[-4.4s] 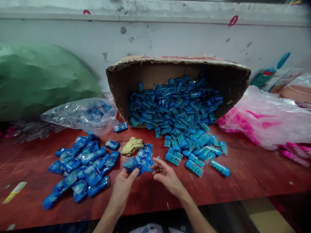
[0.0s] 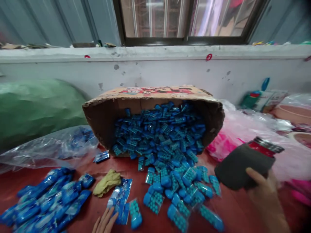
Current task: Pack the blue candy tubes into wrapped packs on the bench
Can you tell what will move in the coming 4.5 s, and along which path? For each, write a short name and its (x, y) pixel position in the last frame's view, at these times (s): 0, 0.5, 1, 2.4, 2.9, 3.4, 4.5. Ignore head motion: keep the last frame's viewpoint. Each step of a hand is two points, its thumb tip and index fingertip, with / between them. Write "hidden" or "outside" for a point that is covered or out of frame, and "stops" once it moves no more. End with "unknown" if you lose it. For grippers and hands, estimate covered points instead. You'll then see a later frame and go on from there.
red flask with dark sleeve: (245, 166) outside outside (125, 221) outside outside outside
silver flask cap: (269, 145) (137, 213) (116, 218) (145, 188) (130, 228) outside outside
right hand: (250, 166)/(245, 156) outside/(137, 213) outside/(125, 210) outside/(139, 191) (121, 214)/(127, 202) outside outside

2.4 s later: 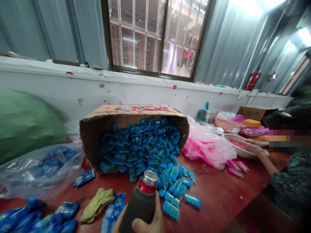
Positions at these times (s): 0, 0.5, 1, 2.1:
red flask with dark sleeve: (139, 207) outside outside outside
silver flask cap: (150, 178) (145, 207) (127, 225) (124, 232)
right hand: (136, 229)/(143, 186) (137, 200)/(137, 195) (120, 215)/(126, 224) outside

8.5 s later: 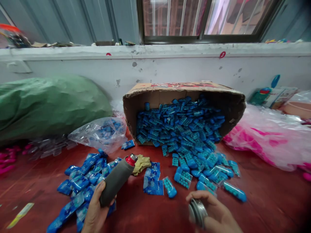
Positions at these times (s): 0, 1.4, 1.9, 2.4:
red flask with dark sleeve: (117, 180) hidden hidden (163, 203)
silver flask cap: (197, 213) (178, 184) (184, 178) (194, 187)
right hand: (198, 219)/(190, 200) (172, 197)/(168, 175) (175, 181)/(178, 174) (184, 179)/(181, 182)

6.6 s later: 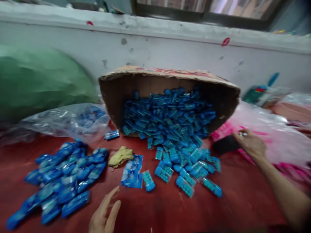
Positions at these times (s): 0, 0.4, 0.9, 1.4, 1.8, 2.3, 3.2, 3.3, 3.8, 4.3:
silver flask cap: (242, 134) (236, 133) (238, 136) stops
blue printed wrapper: hidden hidden hidden hidden (128, 177) (126, 179) (130, 187) (130, 187) (129, 187) (131, 189)
left hand: (115, 199)/(114, 186) (127, 156)/(126, 148) (122, 156)/(122, 149) (122, 158)/(125, 153) (120, 161)/(120, 153) (125, 186)/(126, 181) (129, 187)/(130, 186) (128, 187)/(129, 187) (129, 189)/(129, 189) (127, 191)/(129, 194)
right hand: (234, 131)/(239, 132) (223, 133)/(229, 133) (159, 147)/(156, 142) (129, 156)/(125, 155) (131, 179)/(133, 177) (131, 185)/(128, 181) (130, 186)/(132, 188) (128, 187)/(131, 189) (129, 188)/(131, 189) (133, 183)/(134, 197)

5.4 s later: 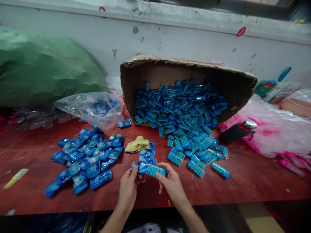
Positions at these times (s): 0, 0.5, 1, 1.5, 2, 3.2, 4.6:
blue candy tube: (156, 171) (156, 168) (154, 172) (154, 172) (145, 178) (152, 173) (150, 178)
blue printed wrapper: (140, 167) (139, 165) (141, 168) (141, 169) (139, 172) (149, 172) (147, 177)
left hand: (140, 167)/(140, 171) (136, 165)/(137, 169) (138, 166)/(138, 169) (140, 166)/(139, 166) (143, 167)/(145, 167) (153, 173)/(156, 173) (141, 168)/(141, 173)
right hand: (156, 172)/(157, 165) (156, 169)/(158, 164) (154, 176)/(155, 168) (154, 174)/(155, 168) (148, 184)/(145, 171) (153, 182)/(151, 166) (154, 179)/(153, 172)

